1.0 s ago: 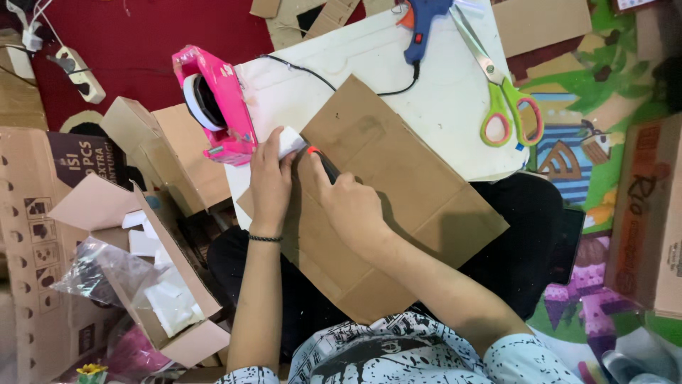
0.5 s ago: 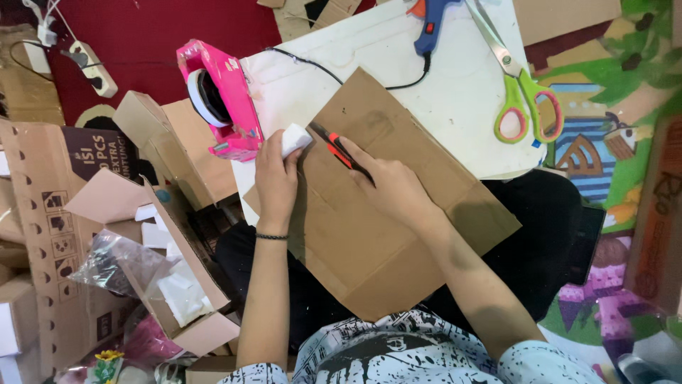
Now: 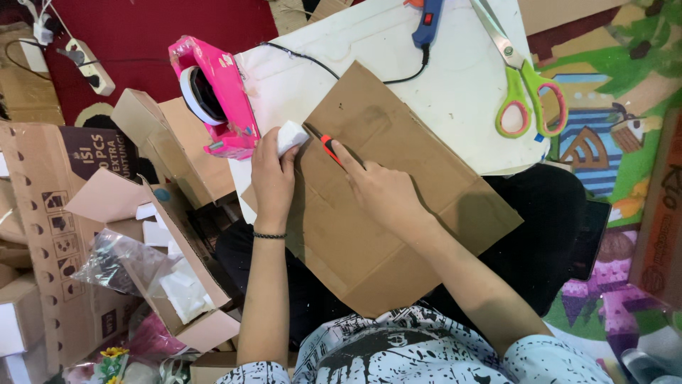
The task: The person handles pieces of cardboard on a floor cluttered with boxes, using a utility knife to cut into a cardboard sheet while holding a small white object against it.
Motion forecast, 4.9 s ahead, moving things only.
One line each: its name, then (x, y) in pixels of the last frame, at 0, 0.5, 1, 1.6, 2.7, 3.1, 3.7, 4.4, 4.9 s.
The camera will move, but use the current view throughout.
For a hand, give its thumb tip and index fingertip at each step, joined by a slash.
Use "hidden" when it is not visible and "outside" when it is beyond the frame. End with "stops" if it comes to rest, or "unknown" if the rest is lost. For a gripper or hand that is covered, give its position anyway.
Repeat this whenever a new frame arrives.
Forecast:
black and orange utility knife: (332, 148) (321, 152) (317, 155) (324, 165) (319, 164) (333, 176) (336, 199) (373, 225) (393, 242)
right hand: (353, 180)/(336, 144) (349, 188)/(319, 157) (350, 193)/(317, 158) (345, 195)/(326, 164) (347, 205)/(322, 162) (369, 219)/(336, 174) (385, 231)/(335, 202) (420, 264)/(371, 229) (436, 286)/(393, 245)

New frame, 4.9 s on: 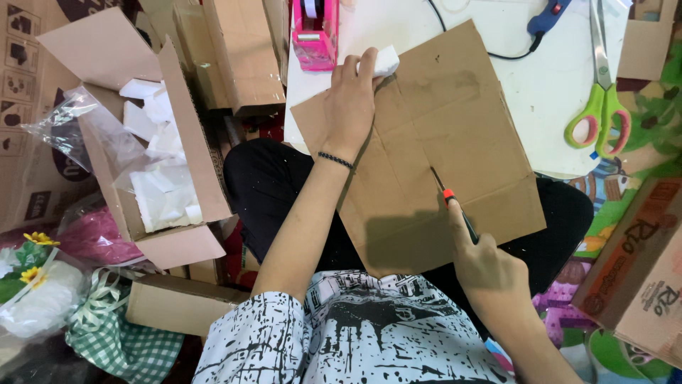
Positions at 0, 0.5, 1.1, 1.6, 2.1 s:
black and orange utility knife: (452, 202) (460, 223) (469, 236) (519, 232) (546, 189)
small white foam block: (385, 61) (385, 59) (386, 59) (396, 55) (419, 42)
left hand: (378, 75)/(373, 54) (377, 76)/(373, 53) (381, 74)/(375, 52) (391, 68)/(391, 49) (417, 46)/(406, 27)
right hand: (478, 252)/(455, 203) (476, 272)/(464, 225) (480, 282)/(478, 237) (516, 269)/(531, 222) (539, 219)/(548, 203)

